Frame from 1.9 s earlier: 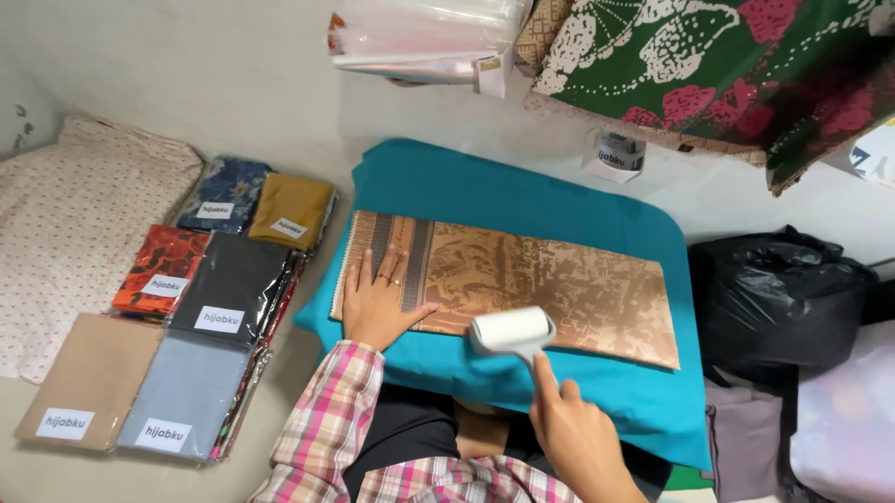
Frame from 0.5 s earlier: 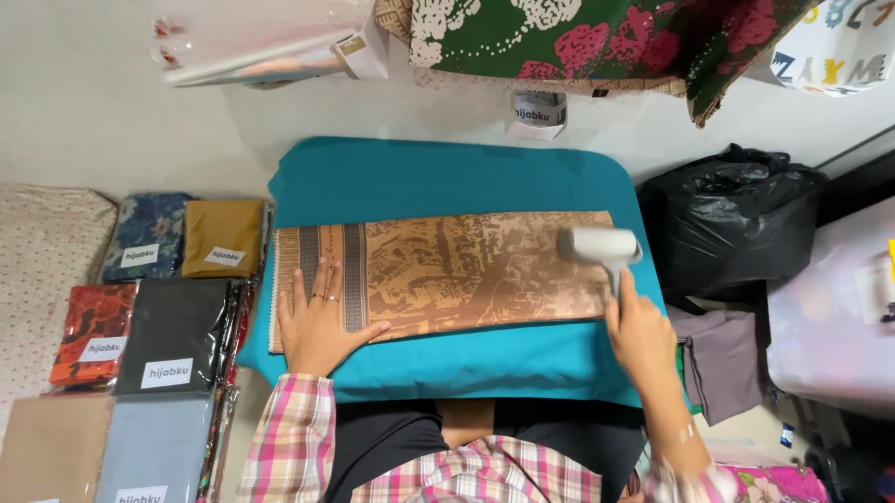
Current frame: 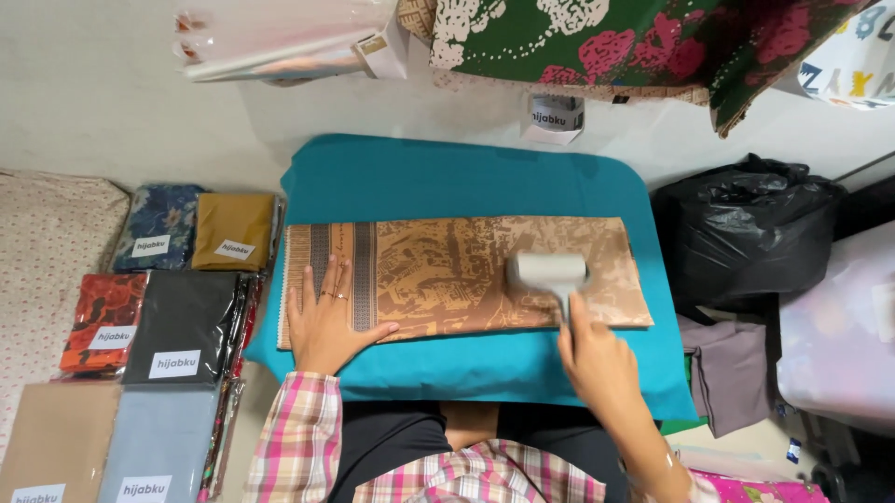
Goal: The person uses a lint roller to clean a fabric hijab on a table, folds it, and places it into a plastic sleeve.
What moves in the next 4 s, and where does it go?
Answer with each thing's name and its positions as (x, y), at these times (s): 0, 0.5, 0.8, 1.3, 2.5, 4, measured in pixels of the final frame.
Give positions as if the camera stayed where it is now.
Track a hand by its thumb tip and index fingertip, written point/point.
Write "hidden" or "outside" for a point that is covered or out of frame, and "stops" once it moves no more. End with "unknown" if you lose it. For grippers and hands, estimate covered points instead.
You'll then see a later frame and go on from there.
white lint roller: (555, 281) (478, 304) (443, 241) (327, 240) (544, 233) (841, 99)
left hand: (397, 327)/(345, 258) (394, 329)/(349, 260) (353, 297)/(336, 265) (317, 306)/(291, 260) (387, 325)/(338, 263) (453, 343)/(448, 332)
right hand: (562, 332)/(573, 295) (498, 363)/(496, 319) (450, 289)/(460, 252) (357, 288)/(353, 248) (548, 279)/(563, 252) (785, 150)/(844, 106)

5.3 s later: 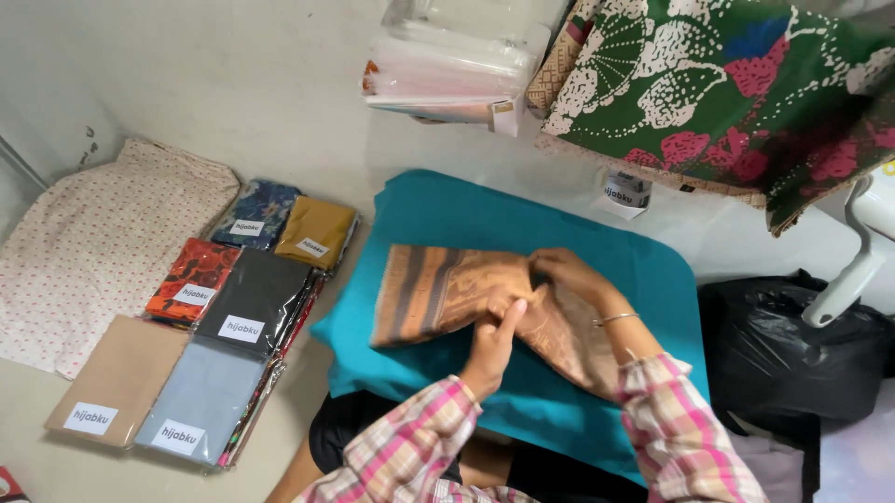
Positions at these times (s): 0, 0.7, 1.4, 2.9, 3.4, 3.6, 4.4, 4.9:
brown patterned hijab: (512, 291) (574, 315) (567, 290) (532, 325) (533, 328) (532, 325) (538, 285) (537, 287)
left hand: (520, 305)/(515, 293) (585, 263)/(600, 254) (516, 344)/(499, 354) (509, 372)/(510, 332) (520, 356)/(531, 319) (518, 355)/(531, 323) (501, 274)/(488, 268) (510, 264)/(490, 249)
right hand: (533, 263)/(522, 268) (703, 291)/(672, 260) (626, 353)/(627, 351) (566, 374)/(558, 350) (579, 399)/(573, 382) (582, 406)/(582, 389) (588, 265)/(586, 278) (566, 269)/(576, 264)

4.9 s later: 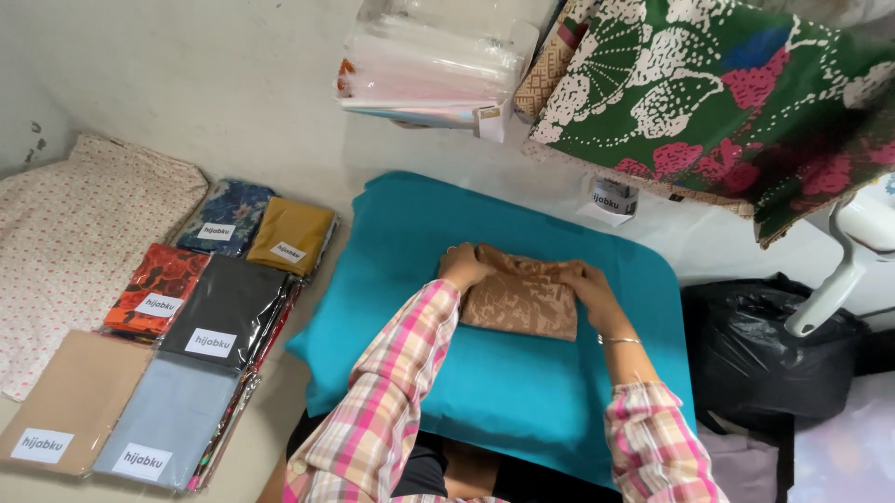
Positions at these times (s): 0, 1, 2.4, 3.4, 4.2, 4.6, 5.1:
brown patterned hijab: (520, 293) (551, 344) (548, 343) (566, 356) stops
clear plastic sleeve: hidden hidden outside (562, 321) (474, 397) (453, 373) (450, 308)
left hand: (493, 270)/(472, 254) (525, 336)/(518, 326) outside (545, 316)/(561, 317) (465, 343)/(441, 323) (431, 296)/(401, 282) (458, 276)/(414, 183)
right hand: (550, 274)/(559, 269) (522, 347)/(531, 309) (516, 350)/(526, 312) (525, 413)/(590, 309) (526, 377)/(523, 354) (529, 383)/(525, 370) (509, 364)/(510, 364)

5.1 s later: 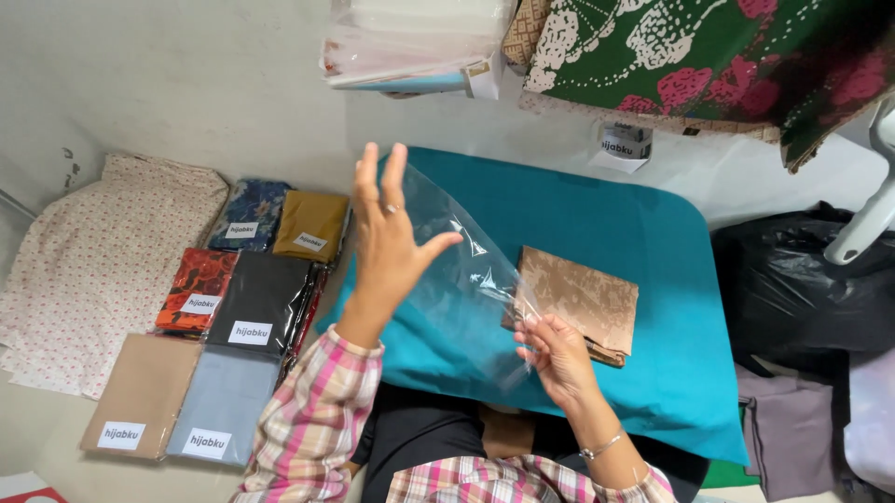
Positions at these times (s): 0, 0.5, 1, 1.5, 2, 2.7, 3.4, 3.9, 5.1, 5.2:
brown patterned hijab: (575, 303) (575, 303) (568, 298) (572, 294) (566, 297) (558, 315) (523, 346) (500, 323) (544, 309) (541, 320)
clear plastic sleeve: (461, 272) (431, 246) (425, 248) (422, 252) (422, 252) (422, 259) (428, 259) (445, 268) (502, 252) (496, 273)
left hand: (461, 237)/(400, 146) (462, 315)/(466, 284) (443, 293)/(451, 278) (531, 322)/(532, 321) (499, 304)/(505, 298) (451, 317)/(456, 307) (463, 321)/(482, 292) (520, 353)/(544, 333) (518, 285)/(525, 278) (516, 299)/(515, 292)
right hand: (528, 321)/(529, 321) (530, 339)/(533, 304) (564, 325)/(560, 314) (576, 346)/(566, 331) (568, 324)/(568, 307) (574, 326)/(566, 312) (522, 331)/(509, 319) (530, 338)/(513, 317) (581, 335)/(571, 315) (570, 337)/(569, 319)

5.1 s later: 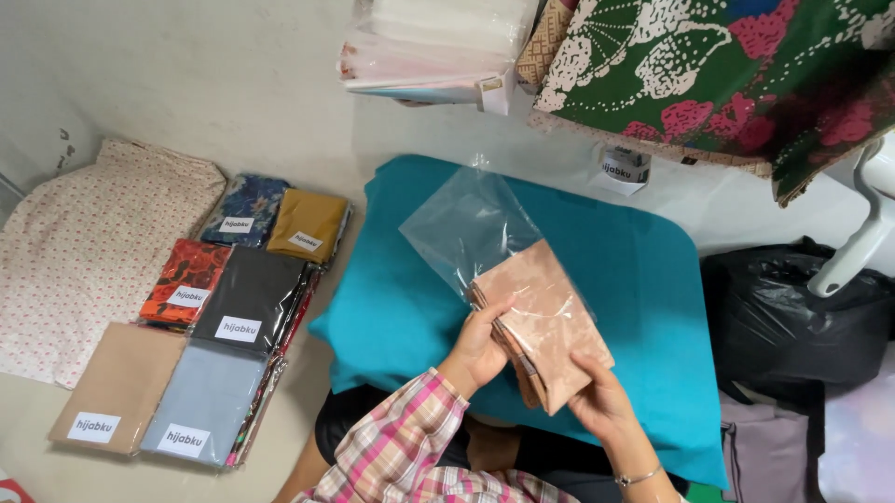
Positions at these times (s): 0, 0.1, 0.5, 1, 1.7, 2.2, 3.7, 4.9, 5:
brown patterned hijab: (540, 324) (536, 335) (519, 329) (514, 328) (495, 320) (464, 293) (451, 220) (473, 285) (482, 302)
clear plastic sleeve: (501, 265) (493, 286) (479, 296) (473, 293) (463, 293) (466, 298) (452, 232) (488, 296) (490, 297)
left hand: (514, 299)/(521, 293) (511, 313)/(510, 307) (513, 332)/(497, 328) (494, 317)/(483, 321) (507, 337)/(496, 332) (518, 345)/(513, 327) (493, 268)/(487, 272) (556, 344)/(545, 292) (571, 379)/(566, 324)
right hand: (572, 353)/(563, 332) (562, 354)/(561, 337) (551, 338)/(549, 323) (550, 338)/(543, 328) (532, 339)/(526, 324) (503, 306)/(498, 292) (577, 383)/(557, 355) (626, 256)/(628, 235) (640, 207)/(636, 194)

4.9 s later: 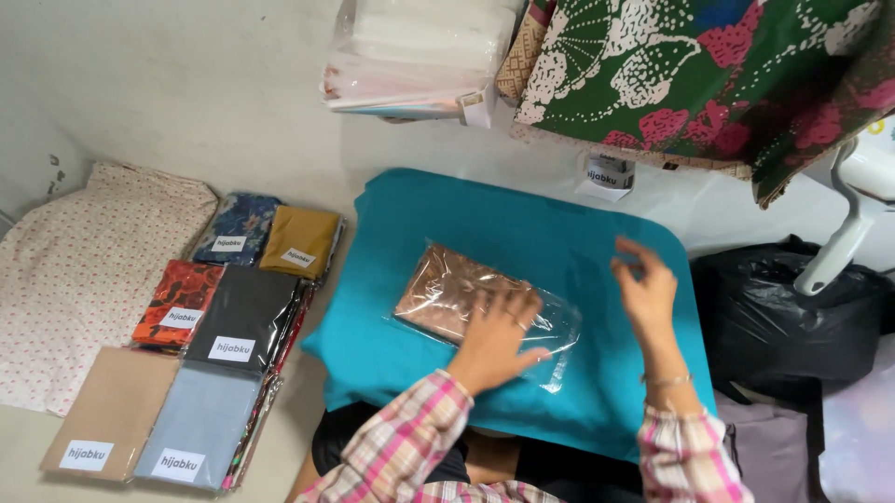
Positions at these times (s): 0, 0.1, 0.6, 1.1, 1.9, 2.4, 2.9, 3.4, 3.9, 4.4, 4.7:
brown patterned hijab: (464, 298) (474, 315) (474, 315) (474, 315) (474, 315) (474, 315) (474, 315) (481, 318) (544, 317) (555, 311) (569, 258)
clear plastic sleeve: (481, 307) (483, 308) (481, 320) (481, 315) (494, 330) (499, 329) (501, 327) (497, 328) (567, 312) (568, 288) (585, 234)
white hijabku label card: hidden hidden hidden (650, 189) (488, 302) (471, 291) (463, 290) (461, 283) (499, 317) (524, 340) (538, 288)
left hand: (551, 353)/(538, 300) (567, 388)/(561, 332) (545, 384)/(561, 361) (548, 372)/(565, 339) (572, 390)/(599, 346) (608, 398)/(601, 354) (587, 378)/(594, 343) (490, 323)/(480, 291) (581, 303)/(581, 286) (545, 241)/(548, 244) (561, 199)/(564, 192)
right hand: (617, 262)/(618, 241) (629, 214)/(623, 201) (600, 184)/(604, 171) (635, 177)/(635, 177) (505, 329)/(489, 292) (482, 307)/(474, 284) (478, 310)/(466, 286) (545, 334)/(537, 312) (606, 409)/(630, 335) (637, 278)/(632, 268) (658, 233)/(652, 224)

